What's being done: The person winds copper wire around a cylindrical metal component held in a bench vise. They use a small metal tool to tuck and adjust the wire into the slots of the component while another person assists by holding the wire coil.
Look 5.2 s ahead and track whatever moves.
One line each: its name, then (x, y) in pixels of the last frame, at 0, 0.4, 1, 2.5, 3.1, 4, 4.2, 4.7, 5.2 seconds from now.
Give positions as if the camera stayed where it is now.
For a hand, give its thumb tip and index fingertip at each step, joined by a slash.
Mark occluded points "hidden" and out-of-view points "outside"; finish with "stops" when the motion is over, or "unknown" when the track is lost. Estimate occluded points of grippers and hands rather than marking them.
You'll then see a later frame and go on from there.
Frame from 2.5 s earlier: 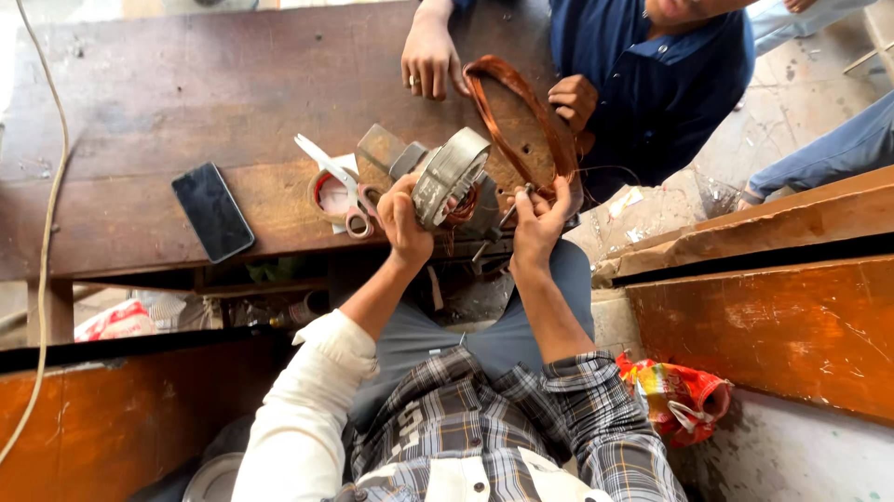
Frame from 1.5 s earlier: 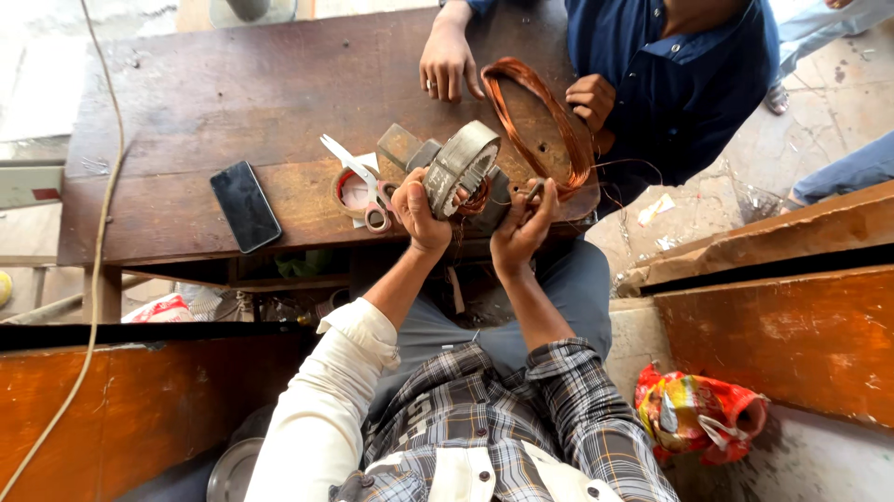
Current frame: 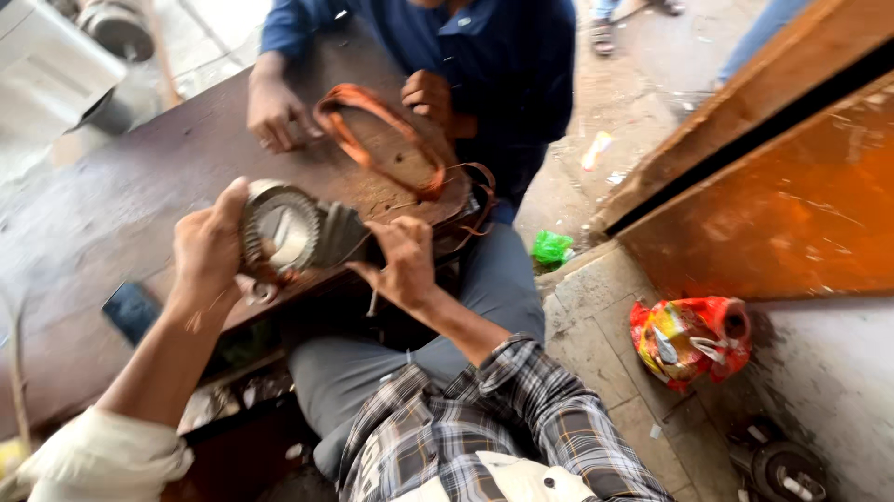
cylindrical metal motor stator: (282, 230) (269, 232) (267, 231) (250, 235) (267, 227) (275, 231) stops
copper wire coil: (381, 142) (381, 142) (381, 142) (381, 142) (381, 142) (381, 142) (381, 142) (381, 142) (402, 119)
metal vise handle rod: (380, 279) (368, 286) (363, 284) (378, 231) stops
left hand: (240, 186)/(263, 212) (248, 187)/(266, 235) (237, 188)/(261, 230) (285, 277)/(264, 240) (298, 275)/(282, 250) (276, 265)/(276, 246) (281, 256)/(288, 244) (258, 266)/(252, 235) (271, 269)/(231, 259)
right hand: (348, 266)/(367, 221) (353, 268)/(367, 228) (379, 292)/(369, 246) (299, 293)/(297, 254) (294, 287)/(296, 270) (292, 285)/(299, 267) (293, 279)/(302, 269) (332, 253)/(335, 237) (367, 142)/(379, 131)

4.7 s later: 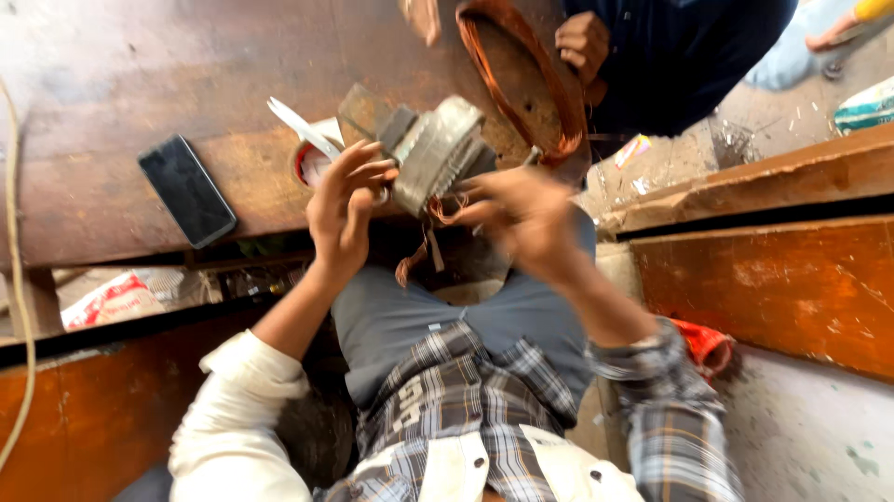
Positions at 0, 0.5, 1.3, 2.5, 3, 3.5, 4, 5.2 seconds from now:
copper wire coil: (521, 81) (527, 71) (596, 48) (715, 271) (635, 305) (613, 288) (623, 291) (620, 309)
left hand: (363, 190)/(359, 152) (350, 192)/(310, 168) (362, 183)/(322, 161) (633, 369)/(651, 312) (603, 342)/(603, 331) (586, 281)/(592, 288) (582, 283)/(588, 290) (583, 294)/(591, 303)
right hand: (471, 205)/(479, 189) (480, 84)/(493, 75) (609, 20)/(604, 19) (763, 305)/(756, 286) (639, 283)/(644, 277) (642, 280)/(665, 260) (618, 224)/(619, 212) (625, 258)/(639, 234)

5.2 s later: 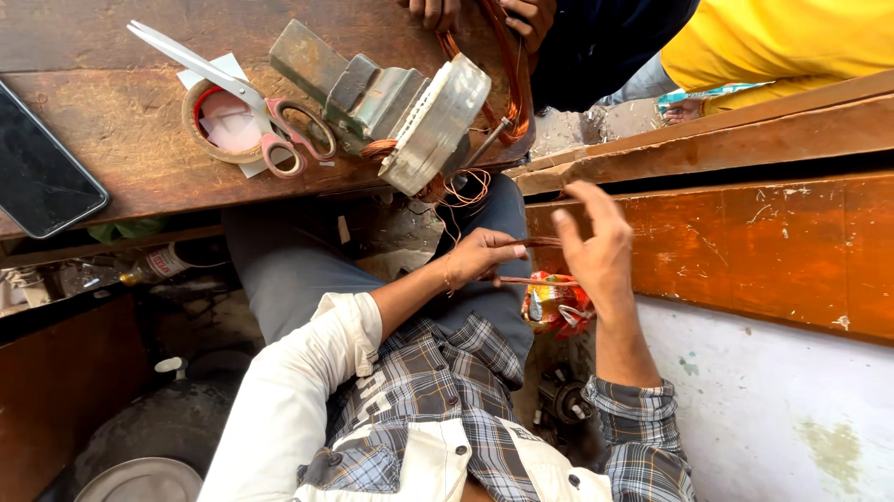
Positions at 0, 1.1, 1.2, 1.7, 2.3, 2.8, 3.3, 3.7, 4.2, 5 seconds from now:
copper wire coil: (552, 261) (556, 277) (554, 274) (540, 282) (554, 280) (553, 280) (552, 281) (550, 281) (550, 281) (545, 294)
left hand: (518, 249)/(524, 258) (504, 245)/(509, 262) (501, 245)/(505, 262) (504, 253)/(505, 274) (497, 244)/(498, 266) (497, 246)/(504, 269) (498, 248)/(504, 271) (497, 247)/(501, 271) (496, 248)/(502, 271) (511, 284)/(511, 296)
right hand: (565, 211)/(577, 187) (544, 225)/(567, 196) (536, 227)/(549, 204) (560, 218)/(561, 202) (531, 233)/(531, 226) (540, 216)/(555, 206) (574, 225)/(574, 216) (582, 213)/(589, 211) (594, 199)/(599, 198) (637, 66)/(639, 66)

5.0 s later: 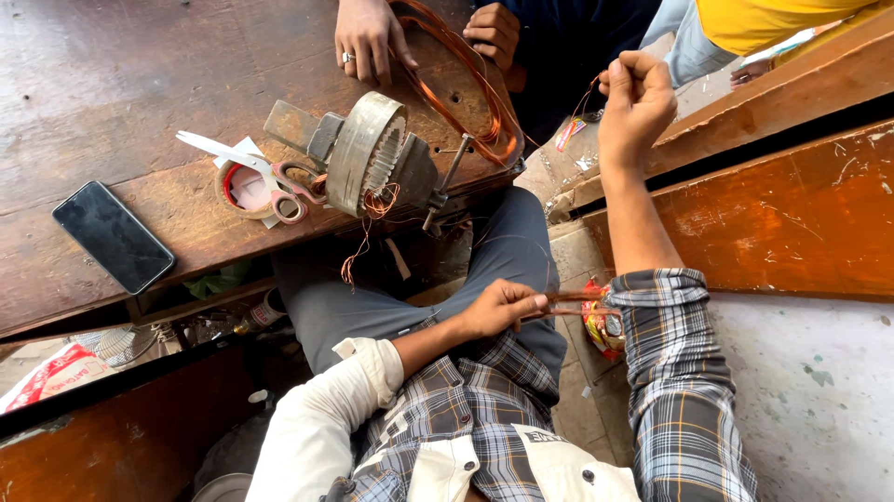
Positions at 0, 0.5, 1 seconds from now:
left hand: (540, 299)/(546, 311) (523, 280)/(534, 301) (539, 306)/(545, 315)
right hand: (616, 60)/(619, 59) (606, 205)/(612, 203) (530, 228)/(528, 221)

